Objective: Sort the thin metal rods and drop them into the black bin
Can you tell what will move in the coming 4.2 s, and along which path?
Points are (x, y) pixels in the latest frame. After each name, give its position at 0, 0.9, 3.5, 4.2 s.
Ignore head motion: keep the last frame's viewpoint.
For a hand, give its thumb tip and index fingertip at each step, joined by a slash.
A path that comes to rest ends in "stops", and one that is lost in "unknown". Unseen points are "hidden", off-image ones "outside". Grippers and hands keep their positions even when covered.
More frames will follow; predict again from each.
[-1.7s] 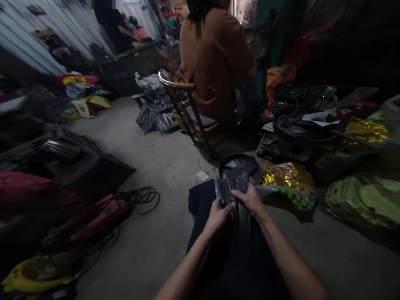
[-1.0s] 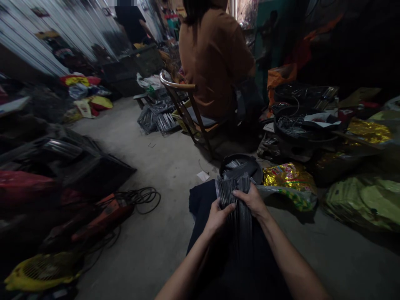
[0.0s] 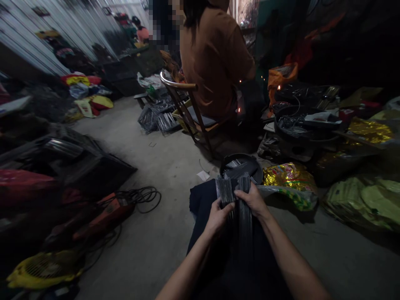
bundle of thin dark metal rods: (236, 202) (236, 201) (223, 186) (229, 202)
left hand: (236, 203)/(234, 198) (239, 203)/(235, 197) (229, 196)/(230, 196) (236, 202)/(233, 198)
right hand: (235, 190)/(238, 181) (233, 191)/(235, 183) (252, 175)/(255, 173) (236, 196)/(238, 198)

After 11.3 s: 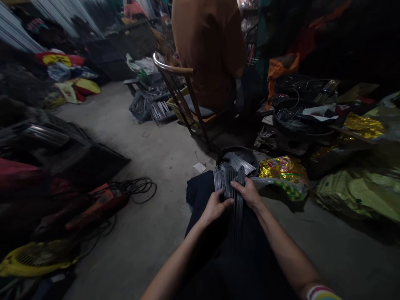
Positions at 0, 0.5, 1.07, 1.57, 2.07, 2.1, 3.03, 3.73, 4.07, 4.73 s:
bundle of thin dark metal rods: (231, 192) (231, 191) (230, 191) (230, 190) (230, 190) (230, 191) (232, 203) (229, 199) (224, 197) (225, 196)
left hand: (235, 199)/(235, 194) (236, 200)/(235, 195) (237, 198)/(236, 197) (237, 198)/(237, 199) (237, 198)/(231, 207) (237, 198)/(232, 208) (230, 175)/(226, 173) (231, 184)/(228, 169) (224, 180)/(220, 170) (223, 179)/(220, 171)
right hand: (232, 182)/(234, 182) (230, 182)/(232, 182) (230, 182)/(232, 182) (228, 184)/(231, 184) (229, 185)/(231, 183) (230, 184)/(231, 184) (237, 189)/(238, 187) (231, 194)/(236, 195) (225, 189)/(231, 193) (227, 190)/(231, 190)

